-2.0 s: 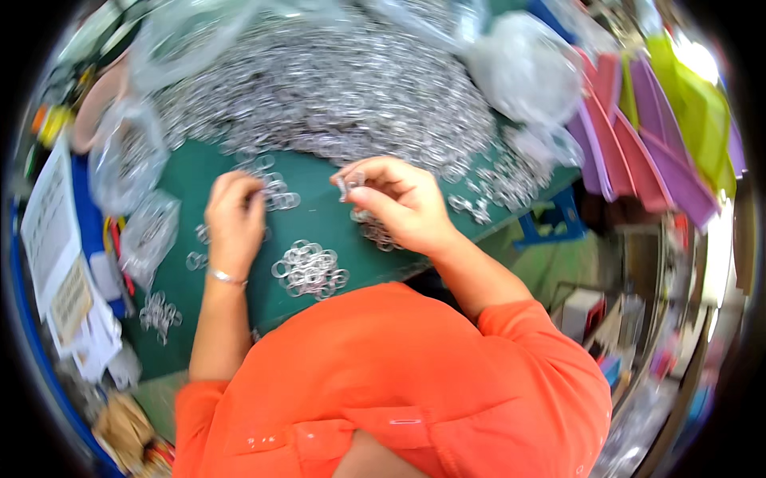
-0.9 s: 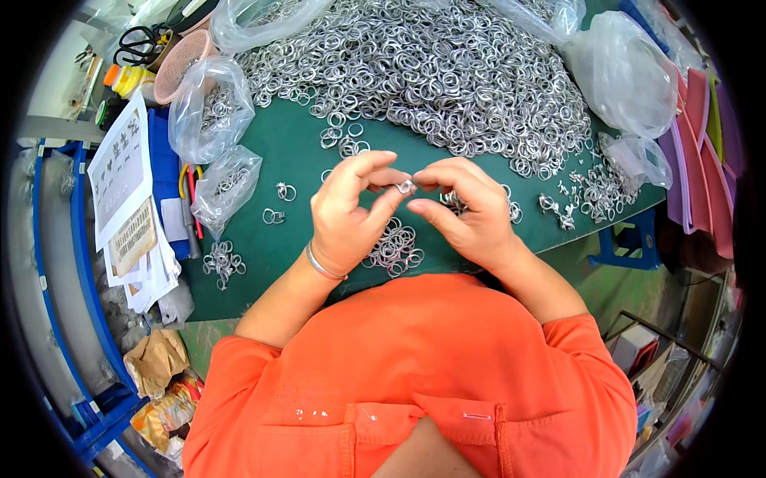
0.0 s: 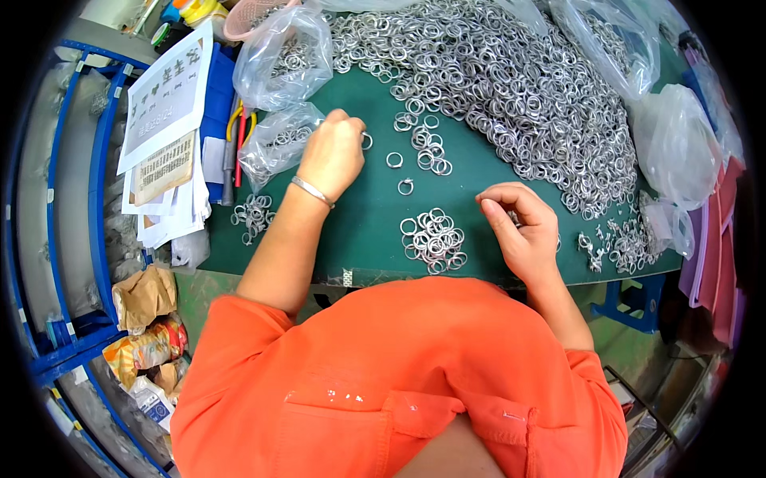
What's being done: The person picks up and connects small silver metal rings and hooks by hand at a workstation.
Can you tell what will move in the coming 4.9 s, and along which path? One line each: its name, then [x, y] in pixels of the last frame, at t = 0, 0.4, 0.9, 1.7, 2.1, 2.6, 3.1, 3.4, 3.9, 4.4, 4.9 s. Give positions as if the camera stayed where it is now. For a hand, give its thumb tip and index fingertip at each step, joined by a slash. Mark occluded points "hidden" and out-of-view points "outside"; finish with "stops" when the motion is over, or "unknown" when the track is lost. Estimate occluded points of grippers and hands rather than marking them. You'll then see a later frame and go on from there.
silver metal ring: [394, 159] [397, 161] [466, 193] [467, 184] hidden hidden hidden hidden hidden hidden hidden
silver metal ring: hidden hidden hidden hidden hidden hidden hidden [431, 136] [447, 150] [454, 171] [434, 175]
left hand: [361, 135]/[365, 130] [397, 163]/[400, 153] [445, 168]/[444, 159] [459, 181]/[459, 177] [304, 23]/[310, 21] [407, 114]/[406, 96] [419, 151]/[419, 142] [423, 155]/[423, 139] [446, 166]/[440, 148] [457, 180]/[450, 159] [442, 151]/[432, 148]
right hand: [484, 203]/[484, 199] [484, 200]/[484, 196] [471, 199]/[468, 187] [474, 200]/[469, 176] [494, 199]/[488, 191] [496, 189]/[490, 181] [466, 158]/[454, 149] [454, 151]/[442, 140] [453, 149]/[449, 142] [459, 166]/[452, 163] [444, 164]/[442, 152]

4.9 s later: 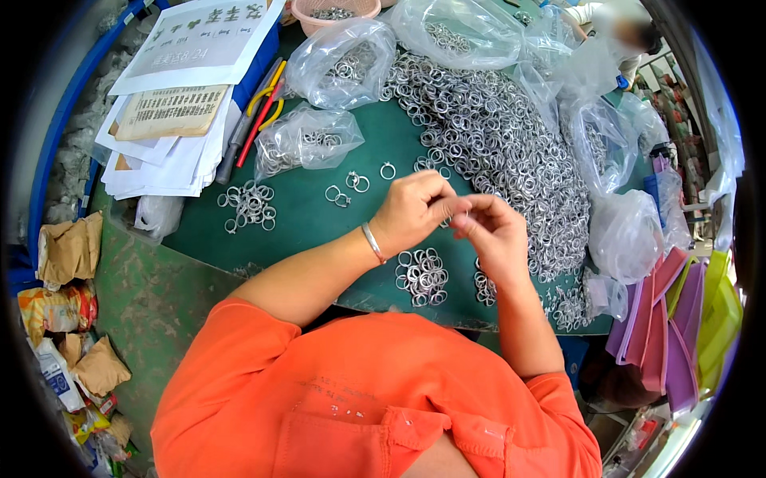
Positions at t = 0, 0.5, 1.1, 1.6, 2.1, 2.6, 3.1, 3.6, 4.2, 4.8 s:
silver metal ring: hidden hidden hidden hidden [464, 232] [461, 247] [458, 251] [483, 260] hidden hidden
left hand: [462, 202]/[450, 197] [378, 123]/[393, 129] [419, 142]/[428, 148] [425, 144]/[444, 161] [456, 230]/[465, 217] [449, 253]/[467, 224] [454, 244]/[463, 219] [448, 203]/[453, 198] [444, 203]/[448, 195] [436, 215]/[443, 209]
right hand: [458, 213]/[457, 202] [424, 73]/[416, 66] [412, 80]/[413, 77] [442, 160]/[436, 151] [469, 245]/[474, 233] [467, 252]/[475, 243] [466, 255]/[470, 247] [485, 255]/[477, 246] [518, 288]/[514, 276] [480, 252]/[483, 241]

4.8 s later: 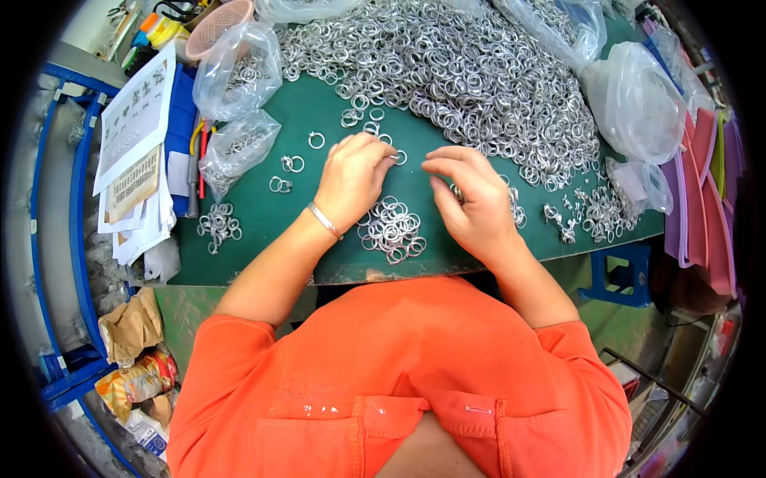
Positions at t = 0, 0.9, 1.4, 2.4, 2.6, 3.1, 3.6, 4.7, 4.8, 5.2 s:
silver metal ring: hidden [400, 160] [405, 185] hidden hidden hidden hidden hidden hidden hidden
silver metal ring: hidden hidden hidden [375, 168] [375, 168] [378, 167] [408, 181] [405, 172] [407, 173] [411, 176]
left hand: [387, 161]/[391, 152] [380, 171]/[377, 158] [375, 166]/[376, 158] [367, 164]/[366, 156] [368, 162]/[368, 157] [375, 175]/[377, 162] [379, 153]/[377, 146] [382, 159]/[385, 145] [380, 155]/[381, 144] [376, 165]/[375, 159]
right hand: [436, 181]/[431, 168] [403, 165]/[408, 159] [405, 185]/[405, 177] [476, 182]/[466, 173] [486, 188]/[478, 180] [410, 187]/[408, 179] [413, 178]/[404, 168] [415, 179]/[418, 172] stops

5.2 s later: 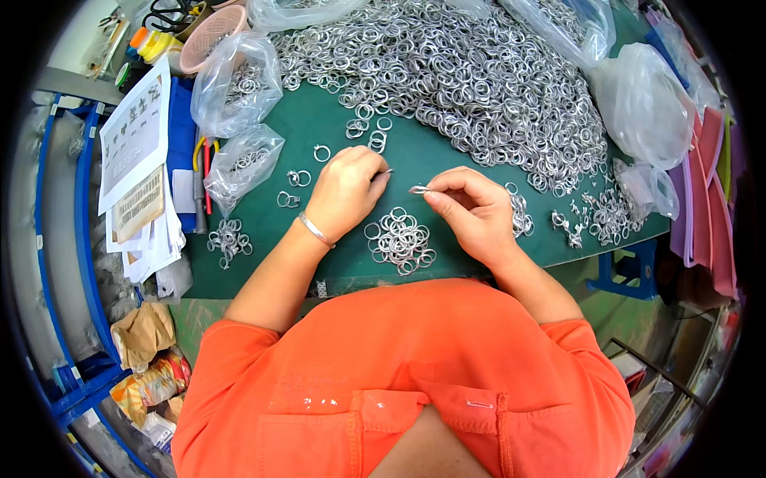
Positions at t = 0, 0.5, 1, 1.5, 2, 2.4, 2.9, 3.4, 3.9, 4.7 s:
silver metal ring: hidden [385, 165] [385, 165] [416, 178] [416, 214] hidden hidden hidden hidden hidden
silver metal ring: hidden [361, 158] [361, 158] [363, 157] [364, 157] [401, 184] [430, 187] [494, 181] hidden hidden
silver metal ring: hidden hidden hidden hidden hidden hidden [378, 145] [377, 154] [417, 181] [482, 171]
left hand: [382, 175]/[382, 169] [344, 142]/[343, 136] [265, 143]/[263, 140] [404, 182]/[404, 179] [367, 161]/[365, 148] [397, 189]/[396, 181] [376, 155]/[380, 138] [367, 158]/[368, 148] [406, 189]/[406, 164] [407, 194]/[409, 186]
right hand: [428, 195]/[429, 190] [421, 199]/[419, 193] [427, 197]/[426, 191] [427, 187]/[425, 176] [420, 211]/[413, 206] [410, 199]/[411, 186] [434, 188]/[424, 184] [497, 178]/[490, 170] [430, 191]/[431, 168] [482, 170]/[475, 164]

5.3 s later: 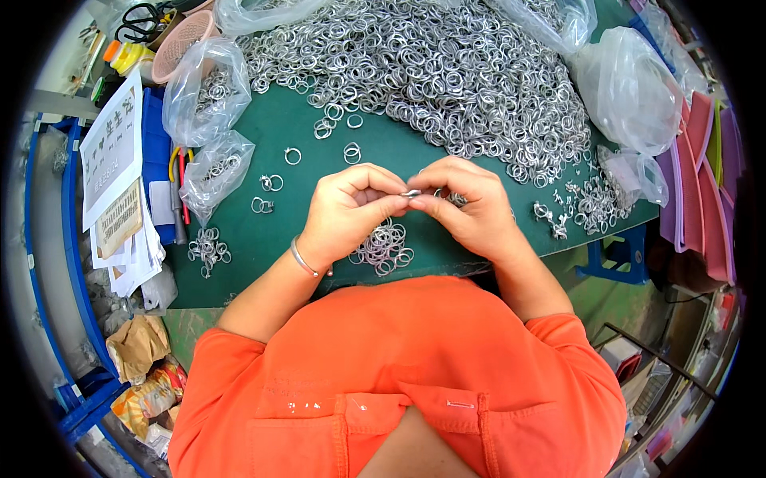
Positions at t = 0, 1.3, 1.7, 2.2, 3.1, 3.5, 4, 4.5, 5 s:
silver ring with small stud: [292, 155] [292, 155] [292, 155] [292, 155] [292, 155] [292, 155] [292, 155] [297, 155] [370, 183]
silver metal ring: [410, 192] [400, 183] [424, 177] hidden hidden hidden hidden hidden hidden
silver metal ring: hidden hidden [360, 174] [387, 171] [339, 191] [366, 196] [259, 106] hidden hidden
left hand: [399, 199]/[400, 191] [357, 175]/[355, 158] [359, 179]/[360, 161] [380, 180]/[380, 166] [340, 195]/[339, 183] [363, 199]/[362, 192] [254, 111]/[256, 101] [301, 145]/[297, 135] [373, 189]/[373, 154]
right hand: [421, 197]/[419, 182] [399, 188]/[417, 153] [427, 183]/[440, 161] [482, 175]/[474, 168] [493, 178]/[479, 169] [400, 208]/[394, 191] [391, 205]/[387, 197] [398, 202]/[391, 195] [384, 196]/[386, 178]

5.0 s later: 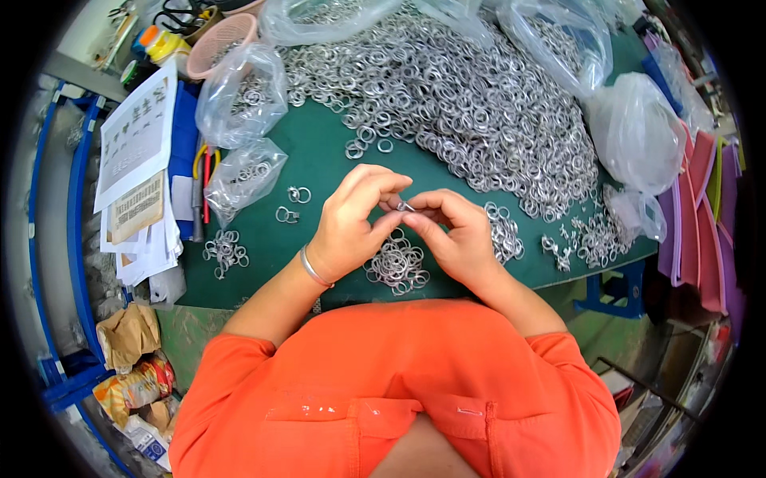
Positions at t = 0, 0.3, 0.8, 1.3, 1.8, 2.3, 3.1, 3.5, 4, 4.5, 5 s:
silver ring with small stud: [403, 206] [424, 213] [417, 205] hidden hidden hidden hidden hidden hidden hidden hidden
silver metal ring: hidden hidden hidden [380, 173] [385, 171] [388, 173] [395, 176] [433, 203] [496, 205] hidden hidden
silver metal ring: hidden hidden hidden hidden hidden hidden hidden [384, 191] [387, 184] [418, 205] [429, 214]
left hand: [399, 211]/[404, 180] [360, 169]/[368, 143] [390, 189]/[390, 179] [276, 108]/[290, 104] [378, 179]/[378, 172] [383, 166]/[376, 165] [386, 175]/[396, 142] [389, 199]/[395, 166] [383, 190]/[381, 183] [408, 215]/[404, 187] [417, 220]/[412, 183]
right hand: [409, 219]/[412, 203] [431, 213]/[427, 206] [423, 220]/[426, 212] [432, 221]/[433, 213] [426, 226]/[424, 219] [429, 225]/[426, 218] [427, 210]/[428, 201] [437, 206]/[440, 194] [496, 206]/[494, 194] [475, 216]/[483, 198] [436, 221]/[441, 213]

